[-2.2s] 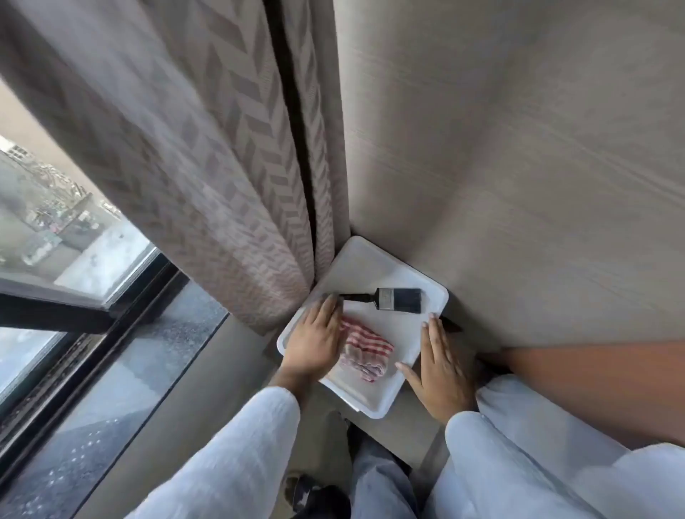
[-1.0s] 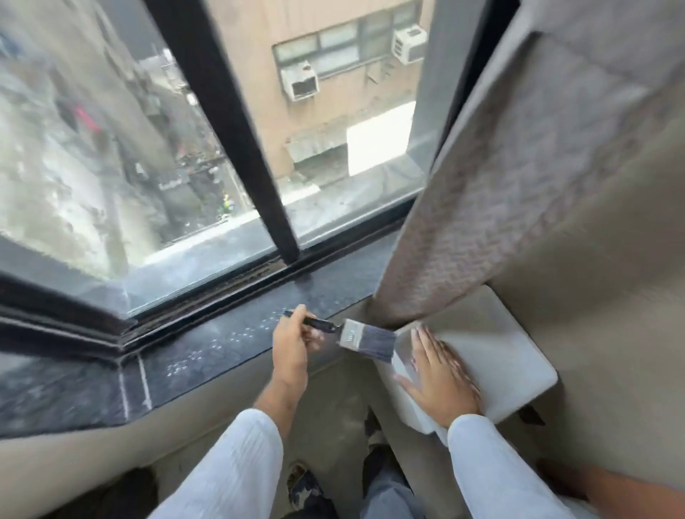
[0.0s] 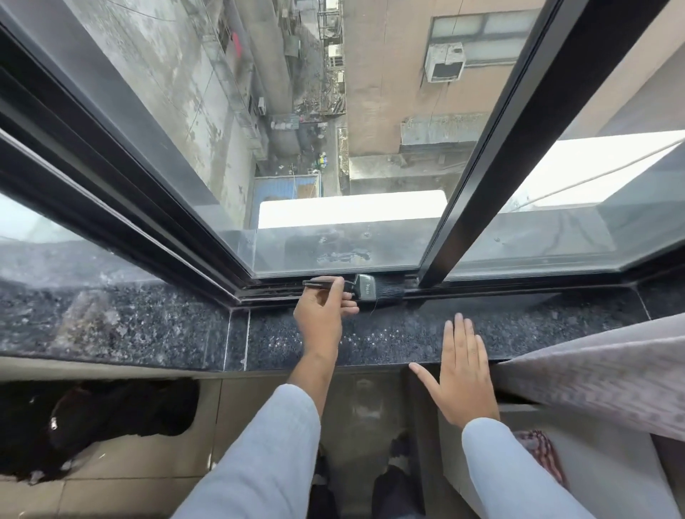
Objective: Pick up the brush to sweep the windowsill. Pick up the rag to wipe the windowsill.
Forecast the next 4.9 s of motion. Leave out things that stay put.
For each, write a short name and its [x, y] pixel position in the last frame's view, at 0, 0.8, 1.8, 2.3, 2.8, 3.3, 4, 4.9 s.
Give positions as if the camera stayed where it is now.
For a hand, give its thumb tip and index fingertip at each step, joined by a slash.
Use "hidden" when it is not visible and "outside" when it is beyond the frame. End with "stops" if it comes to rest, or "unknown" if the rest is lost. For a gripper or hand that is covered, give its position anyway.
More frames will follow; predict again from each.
black paintbrush: [362, 288] [235, 308] [318, 308] [460, 318] [499, 310] stops
red and white checked rag: [541, 455] [541, 455] [541, 455] [541, 455] [541, 455] [541, 455] [549, 495] [420, 333]
left hand: [337, 282]/[340, 286] [235, 301]/[238, 302] [305, 329]/[308, 316] [436, 332]/[442, 324] [469, 315]/[463, 308] [500, 405]/[482, 398] [543, 449]/[547, 443] [404, 343]/[417, 327]
right hand: [415, 365]/[453, 326] [415, 366]/[453, 327] [417, 365]/[452, 326] [422, 399]/[460, 355] [424, 404]/[460, 357] [507, 489]/[539, 453] outside [448, 373]/[468, 345]

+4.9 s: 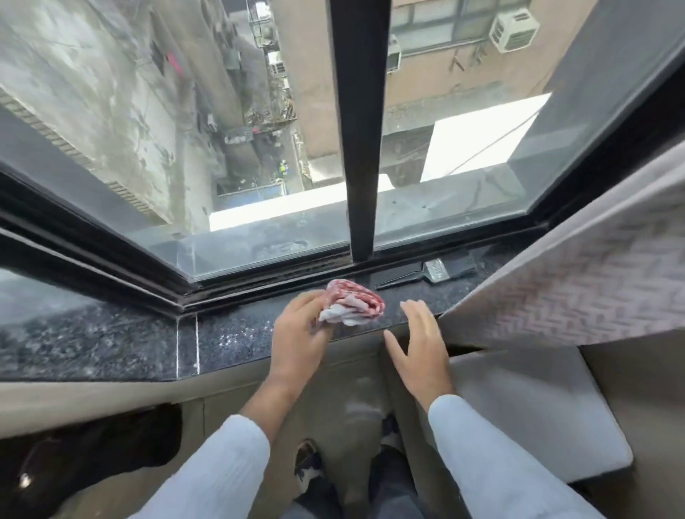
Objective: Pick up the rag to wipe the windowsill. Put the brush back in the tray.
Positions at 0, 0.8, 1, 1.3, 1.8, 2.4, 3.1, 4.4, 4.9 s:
black paintbrush: [430, 272] [430, 272] [430, 272] [430, 272] [430, 272] [430, 272] [430, 272] [409, 272] [486, 409]
red and white checked rag: [349, 303] [223, 319] [203, 317] [243, 305] [319, 350] [474, 416] [511, 413] [488, 409] [488, 409]
left hand: [335, 314]/[344, 298] [205, 342]/[219, 320] [200, 346]/[199, 341] [245, 328]/[244, 327] [315, 372]/[307, 371] [430, 391]/[451, 385] [490, 441]/[488, 423] [322, 345]/[295, 312] [322, 348]/[295, 313]
right hand: [387, 336]/[402, 307] [375, 348]/[407, 304] [373, 348]/[407, 304] [373, 349]/[406, 304] [382, 353]/[406, 306] [501, 461]/[529, 438] [509, 480]/[556, 456] [388, 285]/[372, 279] [465, 422]/[456, 395]

